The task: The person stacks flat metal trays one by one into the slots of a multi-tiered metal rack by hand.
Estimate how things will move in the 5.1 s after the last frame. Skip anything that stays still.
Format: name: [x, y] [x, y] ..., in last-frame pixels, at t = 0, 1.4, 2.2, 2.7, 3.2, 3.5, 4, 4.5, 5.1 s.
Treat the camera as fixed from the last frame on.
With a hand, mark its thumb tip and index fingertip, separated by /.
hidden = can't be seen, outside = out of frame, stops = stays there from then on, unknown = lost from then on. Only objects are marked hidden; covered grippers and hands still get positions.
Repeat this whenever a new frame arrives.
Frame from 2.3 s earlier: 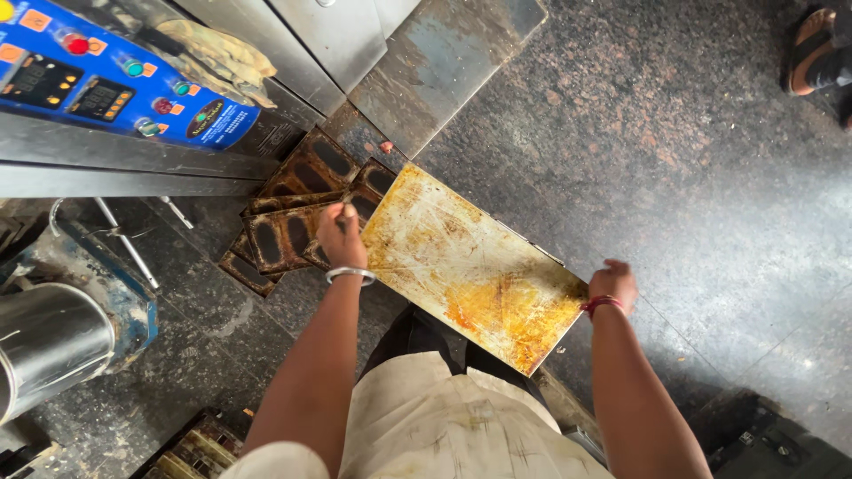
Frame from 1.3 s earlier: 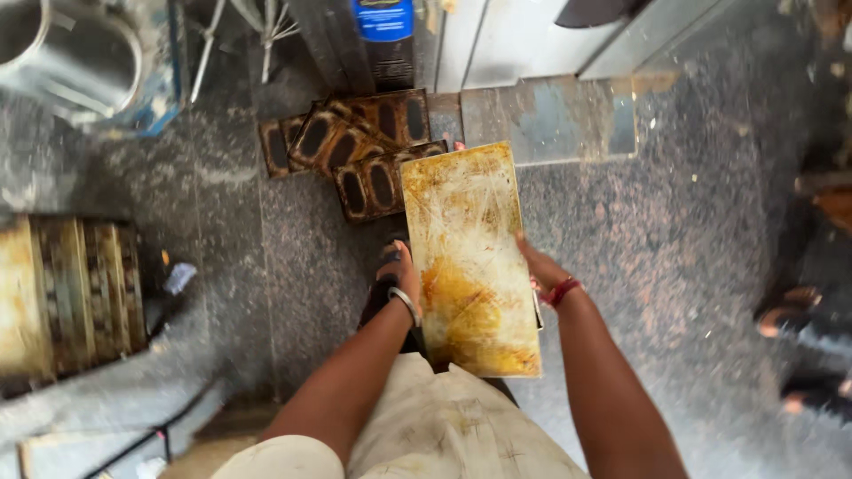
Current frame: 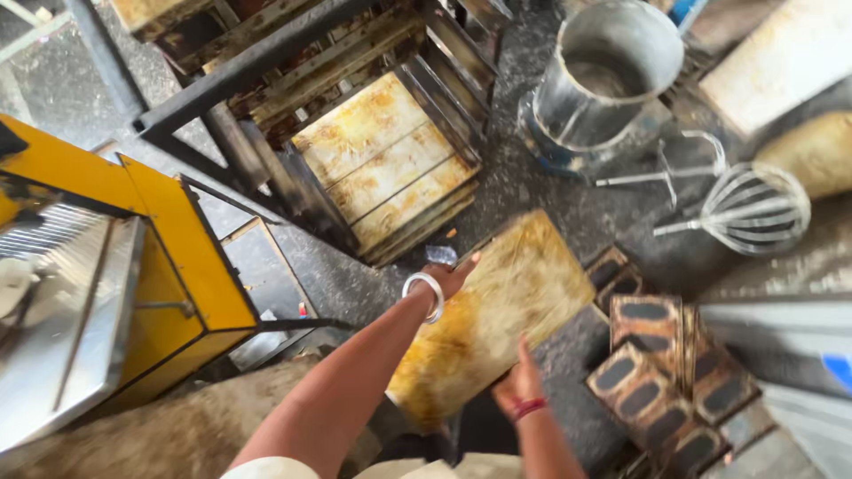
yellow-stained flat metal tray lid: [490, 317] [440, 198] [432, 201] [428, 209] [430, 209] [430, 211] [432, 213] [382, 154] [371, 118]
four-compartment metal bread pan: [490, 322] [440, 202] [432, 205] [428, 212] [430, 213] [429, 214] [432, 215] [383, 159] [384, 166]
left hand: [478, 258]/[453, 275] [398, 244]/[385, 223] [404, 203]/[389, 203] [394, 196]/[377, 184] [436, 153]/[420, 169] [430, 152]/[419, 168] [415, 157]/[411, 167] [435, 133]/[429, 117] outside/[314, 16]
right hand: [523, 336]/[496, 330] [470, 220]/[443, 223] [453, 231]/[430, 245] [446, 228]/[426, 244] [449, 237]/[428, 249] [453, 241]/[433, 252] [461, 230]/[443, 243] [439, 180]/[418, 195] [427, 157]/[401, 176]

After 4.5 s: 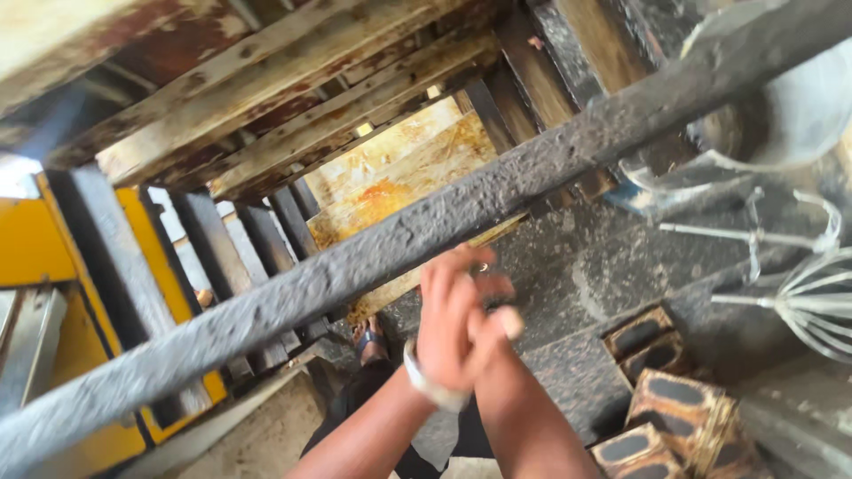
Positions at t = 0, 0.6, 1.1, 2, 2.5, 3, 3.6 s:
yellow-stained flat metal tray lid: [406, 200] [384, 175] [375, 222] [354, 197] [372, 200] [366, 193] [377, 197]
left hand: [499, 326]/[493, 292] [478, 288]/[264, 392] outside/[227, 453] [324, 422]/[279, 466] unknown
right hand: [477, 253]/[445, 256] [467, 238]/[427, 241] [442, 237]/[438, 254] [411, 180]/[404, 194] [441, 208]/[415, 206] [413, 188]/[400, 183] [408, 181]/[397, 184]

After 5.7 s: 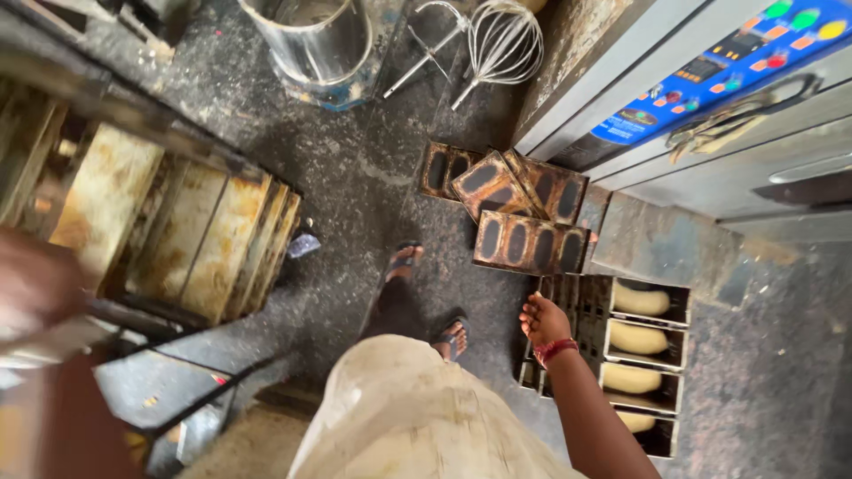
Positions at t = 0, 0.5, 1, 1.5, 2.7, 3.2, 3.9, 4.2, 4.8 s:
yellow-stained flat metal tray lid: [530, 243] [530, 243] [528, 233] [563, 222] [653, 362] [672, 358] [676, 347] [644, 342] [623, 355]
four-compartment metal bread pan: [642, 362] [642, 362] [642, 362] [642, 362] [642, 362] [642, 362] [637, 353] [611, 347] [611, 362]
left hand: [177, 228]/[97, 229] [471, 208]/[459, 192] [456, 227]/[449, 213] [459, 251]/[455, 244] [651, 291]/[653, 258] [653, 288]/[626, 270] [663, 284]/[639, 268] [588, 302]/[581, 329] [567, 309]/[551, 325]
right hand: [534, 293]/[529, 298] [476, 255]/[477, 260] [469, 238]/[478, 241] [540, 238]/[543, 240] [628, 431]/[611, 438] [700, 401]/[710, 410] [698, 348]/[679, 358] [692, 347]/[667, 361] [682, 355]/[653, 349]

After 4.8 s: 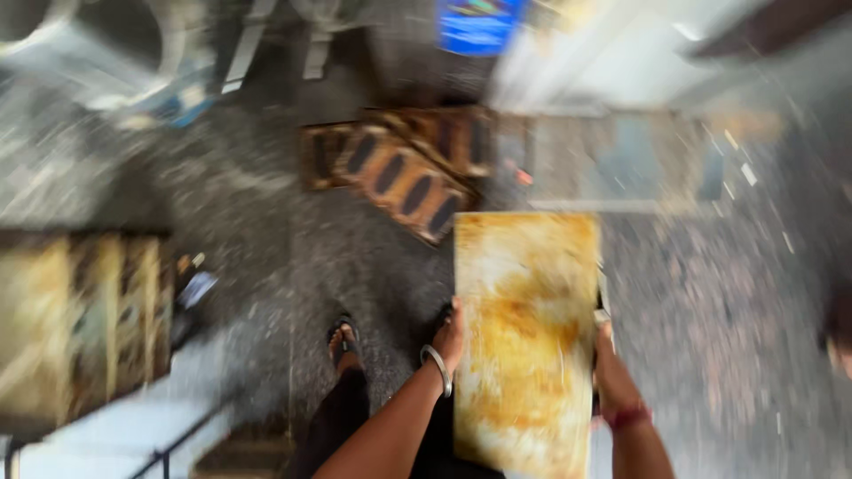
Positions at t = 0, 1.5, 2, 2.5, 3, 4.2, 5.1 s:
yellow-stained flat metal tray lid: [524, 343] outside outside outside outside stops
yellow-stained flat metal tray lid: [403, 184] [403, 184] [403, 184] [403, 184] [403, 184] [393, 179] [394, 203]
four-compartment metal bread pan: [530, 346] [83, 336] [65, 343] [86, 335] hidden hidden hidden
left hand: [452, 298]/[452, 317] outside outside [52, 443]/[77, 430] [94, 416]/[108, 403] [279, 184]/[287, 182] [258, 205]/[270, 203]
right hand: [597, 326]/[568, 320] [103, 316]/[113, 330] [76, 321]/[87, 340] outside/[38, 358] [3, 317]/[36, 344] [348, 168]/[358, 167] [337, 176]/[344, 171]

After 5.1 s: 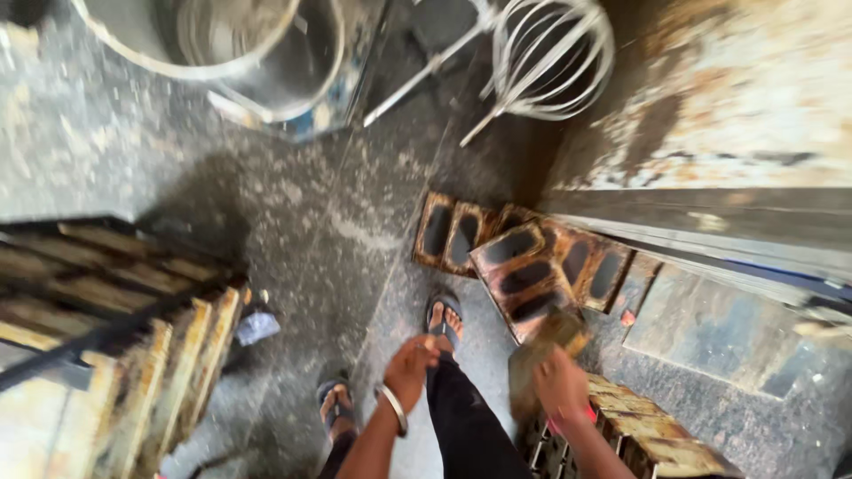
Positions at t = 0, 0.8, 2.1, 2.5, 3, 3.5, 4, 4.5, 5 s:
yellow-stained flat metal tray lid: [546, 366] outside outside outside outside outside outside outside outside
left hand: [422, 348]/[429, 341] [184, 434]/[229, 427] outside outside/[703, 459] outside/[694, 446] outside outside outside outside
right hand: [533, 365]/[540, 358] outside outside outside outside outside outside outside outside

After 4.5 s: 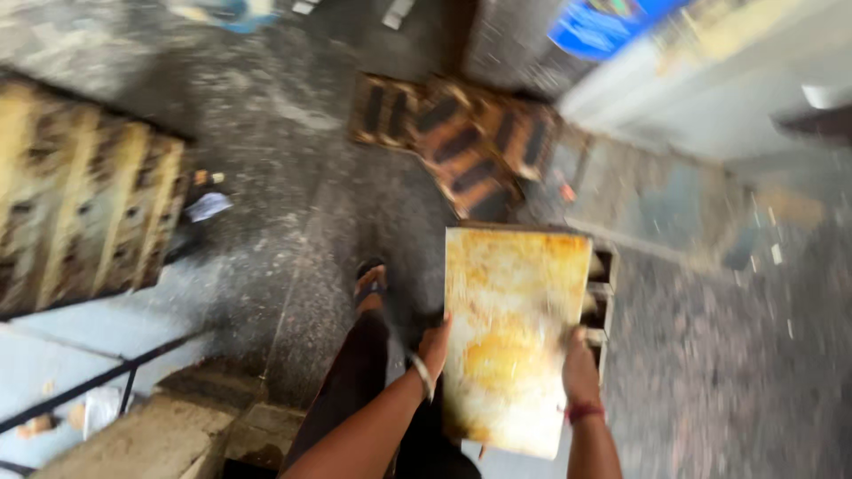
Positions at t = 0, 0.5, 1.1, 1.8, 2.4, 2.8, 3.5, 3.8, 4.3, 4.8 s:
yellow-stained flat metal tray lid: [513, 339] [233, 251] outside outside outside outside outside hidden hidden hidden
four-compartment metal bread pan: [513, 337] [223, 246] outside outside outside outside hidden hidden hidden hidden
left hand: [448, 313]/[443, 336] [140, 257]/[152, 277] outside outside outside unknown
right hand: [579, 330]/[570, 341] [309, 235]/[305, 236] [95, 208]/[95, 223] outside outside outside outside outside [81, 185]/[75, 150] [328, 140]/[336, 143]

